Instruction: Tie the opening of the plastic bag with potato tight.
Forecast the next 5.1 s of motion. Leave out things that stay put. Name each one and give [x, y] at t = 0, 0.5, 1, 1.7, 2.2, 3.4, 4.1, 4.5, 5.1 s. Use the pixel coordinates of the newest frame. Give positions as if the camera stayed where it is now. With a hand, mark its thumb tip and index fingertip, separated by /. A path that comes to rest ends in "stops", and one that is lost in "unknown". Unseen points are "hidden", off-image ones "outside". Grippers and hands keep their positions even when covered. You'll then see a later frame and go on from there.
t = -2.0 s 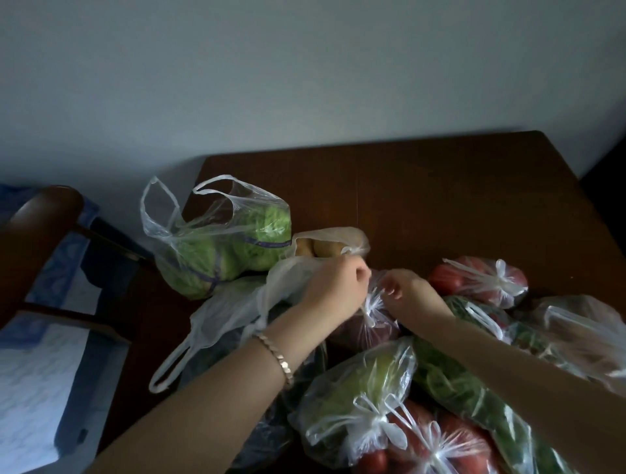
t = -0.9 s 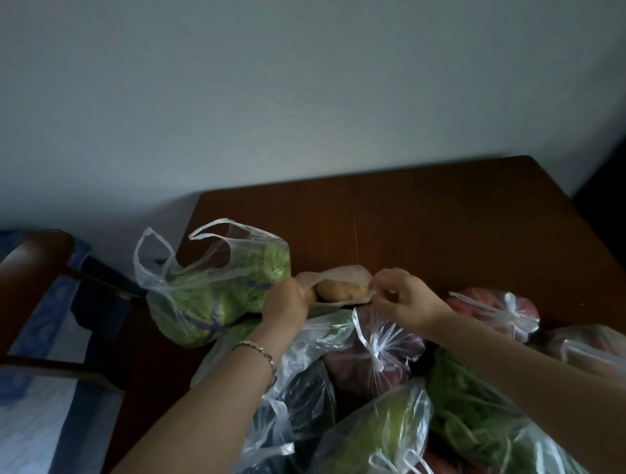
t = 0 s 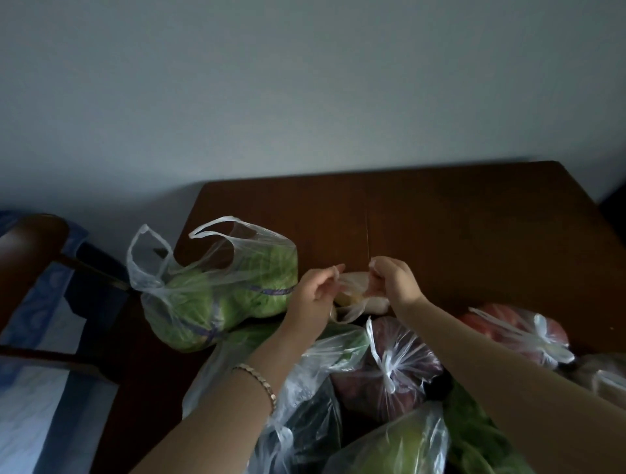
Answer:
left hand: [335, 281]/[343, 273] [353, 283]/[337, 275] [347, 290]/[344, 293] [341, 290]/[343, 293] [344, 286]/[343, 287] [331, 267]/[336, 272] [323, 265]/[343, 274] [336, 266]/[349, 267] [347, 289]/[346, 285]
right hand: [369, 266]/[378, 279] [346, 286]/[335, 282] [344, 289]/[342, 285] [353, 297]/[344, 296] [355, 302]/[349, 295] [371, 277]/[365, 284] [349, 286]/[340, 280] [348, 293]/[340, 295] [350, 283]/[347, 290]

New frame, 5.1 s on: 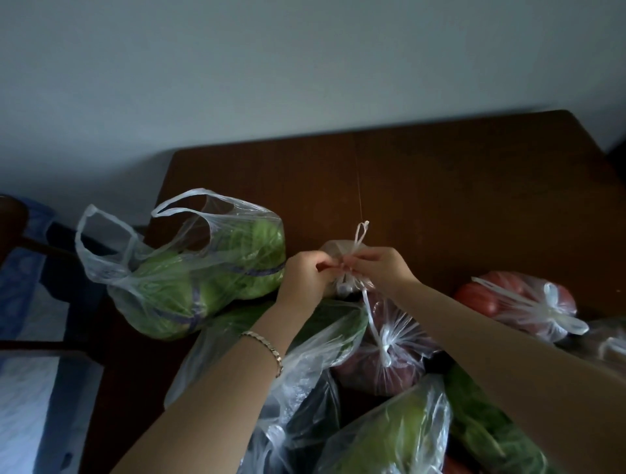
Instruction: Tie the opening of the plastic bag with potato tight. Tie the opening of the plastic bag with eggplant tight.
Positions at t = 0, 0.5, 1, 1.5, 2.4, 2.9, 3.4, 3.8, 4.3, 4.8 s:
clear plastic bag of dark eggplants: [284, 430] [284, 430] [284, 430] [284, 430] [284, 430] [284, 430] [284, 430] [284, 430] outside outside
clear plastic bag of cucumbers: [308, 333] [308, 333] [308, 333] [308, 333] [308, 333] [308, 333] [266, 375] [213, 396] outside outside
left hand: [341, 265]/[340, 261] [348, 267]/[347, 268] [343, 266]/[342, 268] [336, 265]/[337, 264] [327, 270]/[329, 271] [320, 394]/[282, 374] [174, 420]/[181, 444] outside [130, 410]/outside [110, 433]/[149, 444]
right hand: [344, 259]/[341, 266] [342, 257]/[350, 253] [341, 266]/[336, 264] [340, 276]/[341, 271] [348, 283]/[351, 283] [336, 383]/[331, 379] outside/[234, 422] [269, 370]/[244, 407] [255, 390]/[256, 444] [151, 443]/[142, 463]

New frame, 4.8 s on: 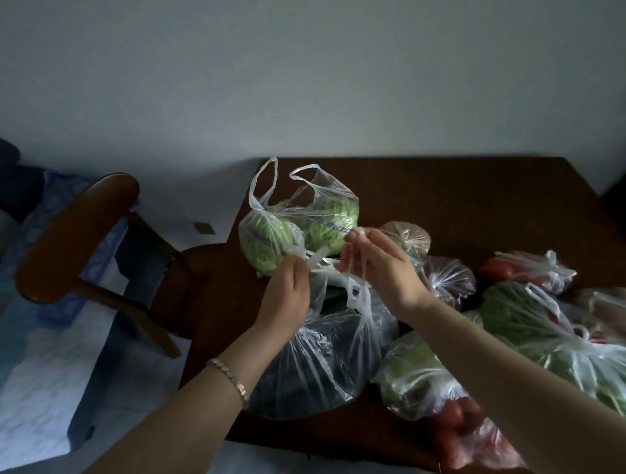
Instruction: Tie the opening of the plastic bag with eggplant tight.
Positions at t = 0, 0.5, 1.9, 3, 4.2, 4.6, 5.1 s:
clear plastic bag of dark eggplants: [318, 360] [323, 371] [316, 377] [321, 372] [316, 377] stops
left hand: [302, 256]/[315, 272] [340, 294]/[339, 288] [325, 303]/[329, 305] [323, 364]/[299, 334] [337, 341]/[339, 308] [329, 315]/[315, 289] [319, 300]/[327, 296]
right hand: [351, 234]/[343, 246] [348, 302]/[338, 291] [340, 297]/[341, 312] [329, 358]/[345, 356] [340, 302]/[334, 304] [341, 334]/[337, 321] [323, 320]/[322, 335]

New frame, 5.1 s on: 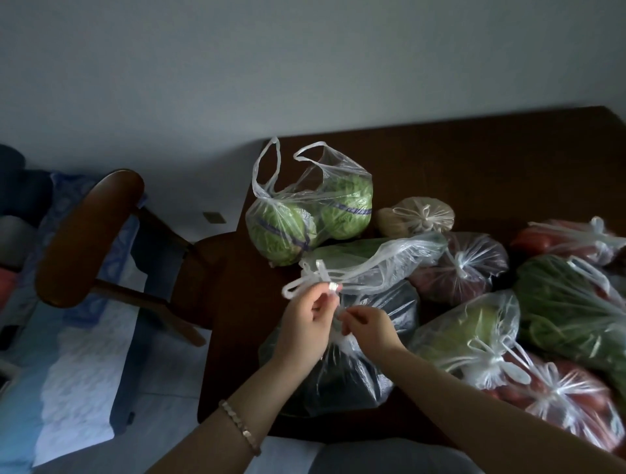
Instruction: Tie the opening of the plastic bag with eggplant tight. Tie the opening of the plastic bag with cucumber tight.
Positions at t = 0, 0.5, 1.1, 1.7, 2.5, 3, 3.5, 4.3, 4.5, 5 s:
clear plastic bag of cucumbers: [369, 263] [369, 263] [369, 263] [369, 263] [369, 263] [369, 263] [369, 263] [369, 263] [369, 263] [347, 262]
left hand: [337, 293]/[345, 289] [364, 299]/[352, 304] [346, 319]/[342, 327] [338, 319]/[340, 322] [336, 319]/[346, 325] [338, 323]/[344, 333] [342, 320]/[346, 325] [330, 322]/[330, 325] [322, 296]/[285, 272] [277, 223]/[290, 246]
right hand: [342, 312]/[343, 329] [342, 322]/[335, 334] [334, 307]/[342, 306] [338, 342]/[333, 336] [341, 330]/[337, 317] [339, 337]/[339, 334] [342, 341]/[343, 334] [345, 357]/[350, 354] [352, 294]/[351, 263] [390, 205]/[383, 243]

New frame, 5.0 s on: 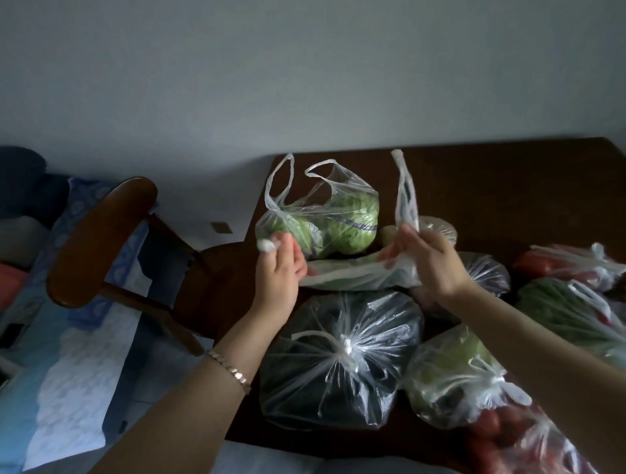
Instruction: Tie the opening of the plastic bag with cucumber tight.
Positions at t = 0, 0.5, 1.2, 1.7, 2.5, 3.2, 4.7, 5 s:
clear plastic bag of cucumbers: [354, 274] [380, 332] [387, 337] [385, 336] [387, 331] [385, 341] [388, 345] [386, 347]
left hand: [289, 234]/[300, 256] [381, 288]/[388, 294] [396, 293]/[399, 285] [380, 287]/[393, 293] [334, 274]/[344, 284] [388, 293]/[390, 288] [401, 310]/[389, 311] [389, 316]/[384, 321]
right hand: [397, 222]/[389, 257] [394, 297]/[377, 290] [397, 292]/[406, 276] [398, 317]/[391, 300] [450, 281]/[448, 300] [392, 289]/[394, 287] [393, 292]/[412, 285] [387, 314]/[380, 288]

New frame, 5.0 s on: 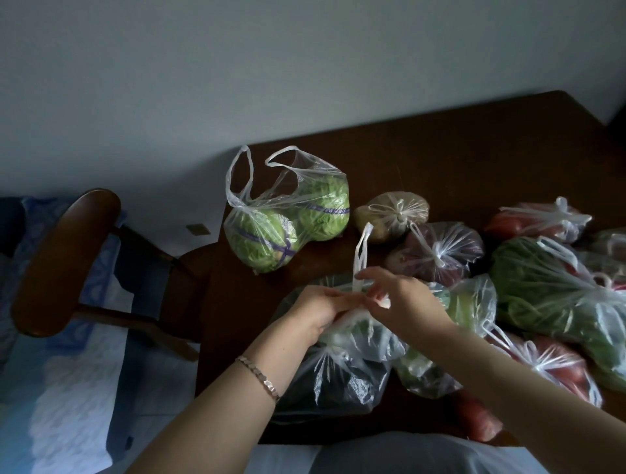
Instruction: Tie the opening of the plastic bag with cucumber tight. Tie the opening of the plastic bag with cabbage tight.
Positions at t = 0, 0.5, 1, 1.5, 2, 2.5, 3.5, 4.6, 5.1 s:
clear plastic bag of cucumbers: [367, 330] [368, 333] [364, 329] [367, 331] [368, 315] [376, 309] stops
clear plastic bag of two cabbages: [287, 221] [287, 221] [287, 221] [287, 221] [287, 221] [287, 221] [276, 228] [295, 248] [294, 248]
left hand: [365, 300]/[361, 305] [377, 299]/[371, 304] [362, 296]/[366, 294] [359, 292]/[361, 292] [348, 256]/[359, 265] [254, 200]/[238, 173] [223, 181]/[223, 197] [303, 233]/[289, 223] [311, 252]/[305, 249]
right hand: [362, 298]/[353, 273] [370, 303]/[365, 297] [377, 314]/[369, 300] [368, 309]/[365, 308] [366, 298]/[365, 273] [317, 218]/[324, 217] [279, 179]/[296, 185] [305, 240]/[293, 241] [302, 234]/[294, 244]

